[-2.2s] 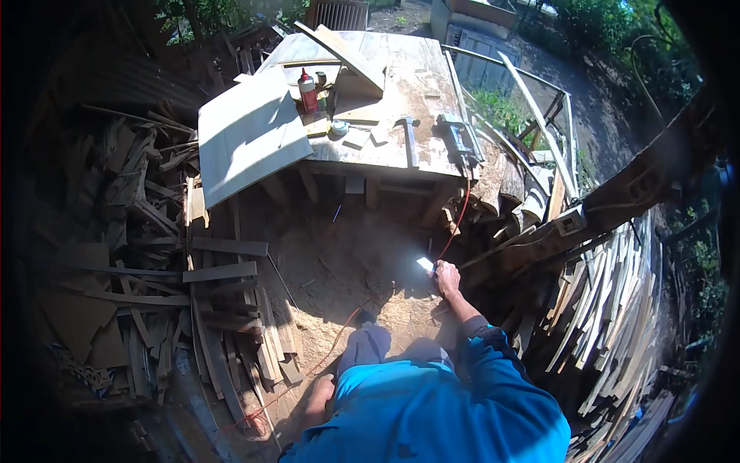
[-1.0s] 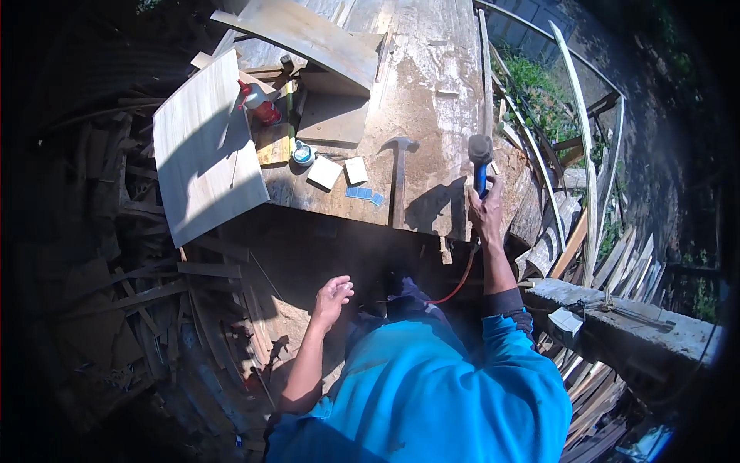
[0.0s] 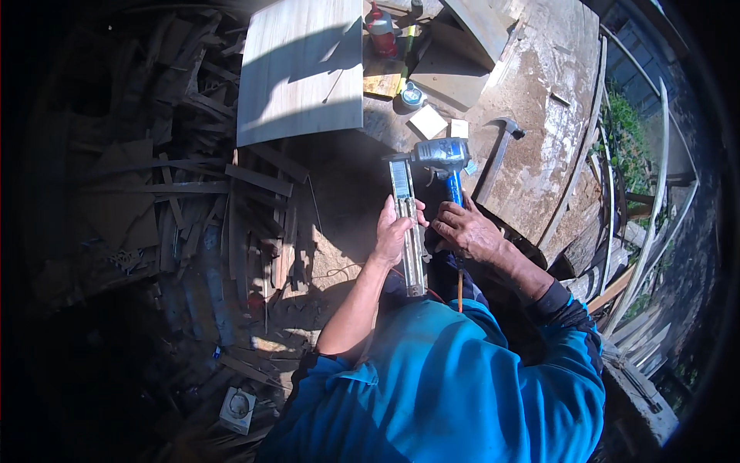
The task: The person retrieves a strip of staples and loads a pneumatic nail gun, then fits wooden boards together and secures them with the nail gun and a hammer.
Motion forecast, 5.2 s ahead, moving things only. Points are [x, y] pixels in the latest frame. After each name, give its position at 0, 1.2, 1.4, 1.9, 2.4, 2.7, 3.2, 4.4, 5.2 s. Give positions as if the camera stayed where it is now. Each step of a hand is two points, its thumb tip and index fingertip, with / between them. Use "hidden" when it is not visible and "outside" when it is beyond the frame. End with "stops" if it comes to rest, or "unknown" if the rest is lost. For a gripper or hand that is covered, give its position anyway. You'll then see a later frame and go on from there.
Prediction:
blue and silver pneumatic nail gun: [432, 176] [463, 157] [457, 158] [359, 218] [325, 266] [311, 304] [315, 302] [307, 258] [341, 186]
short leftover staple strip: hidden hidden [483, 199] [492, 225] [497, 240] hidden hidden hidden hidden
left hand: [413, 218]/[414, 196] [459, 211]/[475, 168] [448, 197]/[447, 157] [349, 253]/[340, 215] [311, 293]/[306, 272] [303, 321]/[302, 304] [305, 324]/[307, 307] [293, 294]/[292, 269] [312, 203]/[317, 189]
right hand: [454, 241]/[437, 222] [486, 171]/[469, 166] [505, 179]/[483, 172] [499, 244]/[497, 242] [495, 229]/[494, 226] [502, 211]/[503, 208] [508, 202]/[509, 197] [431, 176]/[441, 156] [318, 204]/[312, 199]

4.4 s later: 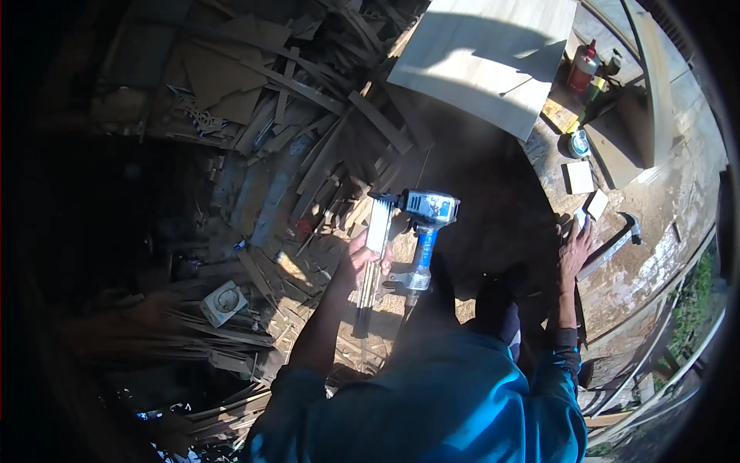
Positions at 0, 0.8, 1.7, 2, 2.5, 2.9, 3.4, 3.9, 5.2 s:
blue and silver pneumatic nail gun: [410, 229] [489, 190] [330, 167] [277, 200] [324, 165] [351, 137] [347, 133] [350, 138] [383, 132]
long silver staple strip: [578, 218] [578, 218] [578, 218] [579, 204] [346, 247] hidden hidden hidden [330, 219]
left hand: [377, 256]/[389, 231] [450, 184]/[453, 170] [283, 225]/[320, 221] [238, 258]/[290, 231] [294, 211]/[342, 197] [317, 192]/[362, 172] [307, 192]/[358, 171] [326, 186]/[368, 181] [345, 191]/[385, 174]
right hand: [555, 226]/[573, 215] [480, 197]/[474, 188] [582, 221]/[583, 209] [582, 212]/[582, 203] [415, 206]/[413, 199] [335, 229]/[324, 219] [348, 240]/[336, 219] [443, 249]/[419, 212] [407, 185]/[405, 175]

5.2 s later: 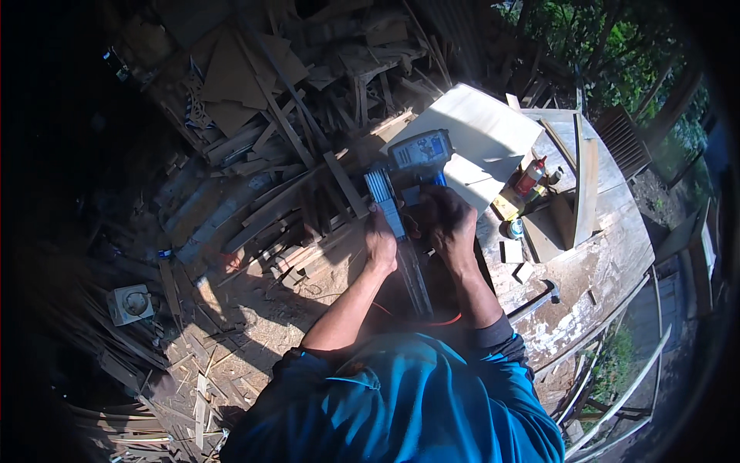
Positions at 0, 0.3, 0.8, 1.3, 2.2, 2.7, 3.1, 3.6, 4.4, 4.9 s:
blue and silver pneumatic nail gun: [414, 174] [431, 170] [432, 167] [426, 164] [424, 164] [438, 172] [430, 178] [426, 180] [402, 170] [393, 176]
left hand: [373, 203]/[399, 204] [386, 208]/[403, 208] [393, 205]/[405, 202] [405, 209]/[402, 198] [380, 196]/[409, 205] [396, 209]/[418, 221] [404, 213]/[415, 218] [399, 213]/[410, 213] [362, 193]/[398, 191] [373, 193]/[390, 199]
right hand: [432, 205]/[431, 200] [394, 197]/[397, 187] [394, 201]/[395, 185] [394, 218]/[390, 195] [407, 202]/[402, 190] [409, 198]/[407, 194] [418, 223]/[417, 215] [414, 227]/[409, 207] [426, 287]/[439, 256] [387, 248]/[400, 217]

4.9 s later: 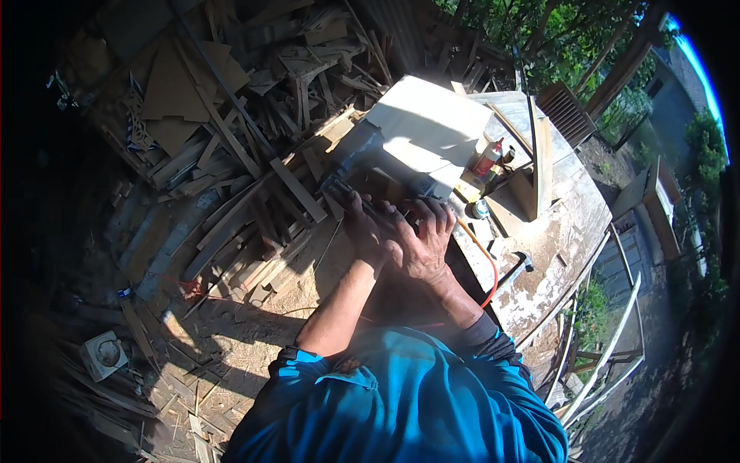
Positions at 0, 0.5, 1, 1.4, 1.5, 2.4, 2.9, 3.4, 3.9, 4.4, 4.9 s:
blue and silver pneumatic nail gun: [372, 174] [373, 179] [541, 280] [538, 308] stops
large pale wooden panel with edge board: [425, 130] [425, 130] [425, 130] [425, 130] [493, 115] [461, 85] [450, 88] [600, 157] [667, 191] [646, 212] [558, 183]
left hand: [349, 195]/[366, 198] [348, 205]/[363, 211] [483, 263]/[473, 256] [387, 178]/[380, 180] [376, 151]/[369, 155] [367, 108]/[359, 117] [333, 83]/[329, 94] [406, 88]/[403, 91] [429, 109]/[429, 112] [619, 210]/[650, 166] [614, 205]/[628, 173]
right hand: [385, 247]/[393, 214] [407, 243]/[433, 218] [536, 295]/[536, 292] [529, 319]/[532, 318] [531, 328]/[536, 329] [445, 180]/[450, 183] [444, 152]/[452, 158] [518, 242]/[530, 226] [525, 266]/[528, 255] [526, 268]/[532, 254] [631, 230]/[648, 228]

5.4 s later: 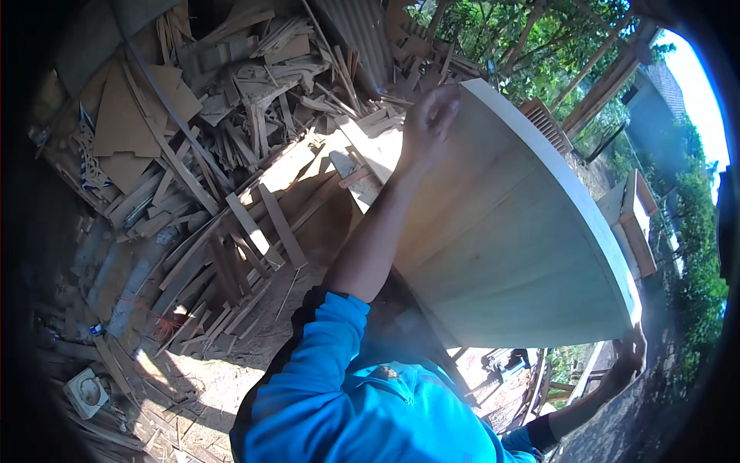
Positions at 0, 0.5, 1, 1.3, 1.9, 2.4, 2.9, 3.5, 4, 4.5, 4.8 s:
claw hammer: hidden hidden hidden hidden [482, 330] [457, 310] [541, 314] [549, 295] [557, 340] [557, 289] [550, 295]
large pale wooden panel with edge board: [509, 237] [507, 226] [507, 221] [547, 271] [584, 325] [588, 323] [590, 323] [592, 321] [595, 326] [597, 319] [595, 319]
left hand: [450, 98]/[449, 90] [476, 114]/[476, 104] [460, 103]/[457, 100] [597, 178]/[607, 128] [606, 310]/[634, 270] [602, 314]/[629, 262] [597, 315]/[630, 268] [599, 316]/[631, 265] [597, 321]/[631, 270] [594, 319]/[630, 271] [593, 316]/[630, 269]
right hand: [630, 330]/[637, 319] [631, 341]/[645, 328] [621, 339]/[640, 331] [599, 338]/[617, 319] [516, 328]/[528, 326] [462, 326]/[471, 328] [557, 337]/[565, 329] [580, 343]/[598, 332] [588, 357]/[591, 340] [592, 350]/[600, 334] [586, 349]/[587, 333]

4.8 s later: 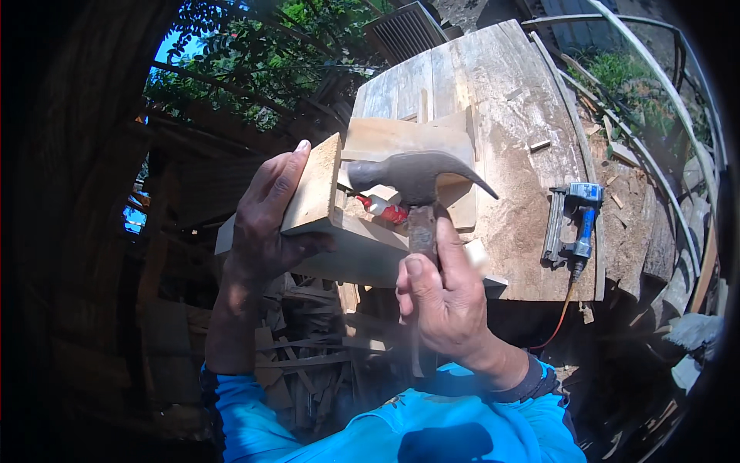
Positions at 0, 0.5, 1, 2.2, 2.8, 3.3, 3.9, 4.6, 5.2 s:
claw hammer: [421, 211] [441, 207] [511, 194] [530, 234] hidden hidden hidden hidden hidden
large pale wooden panel with edge board: [347, 255] [341, 253] [341, 252] [315, 260] [388, 187] [315, 229] [321, 230] [320, 231] [398, 184]
left hand: [347, 253]/[307, 146] [347, 251]/[308, 145] [341, 237]/[306, 142] [355, 204]/[339, 131] [230, 250]/[234, 243] [238, 242]/[235, 235] [240, 252]/[236, 249] [239, 252]/[233, 245] [221, 265]/[212, 260]
right hand: [449, 252]/[461, 207] [456, 251]/[470, 206] [497, 230]/[484, 220] [526, 248]/[527, 227] [500, 122]/[489, 79] [493, 99]/[487, 57] [499, 97]/[464, 47] [480, 82]/[462, 50] [450, 124]/[450, 74]

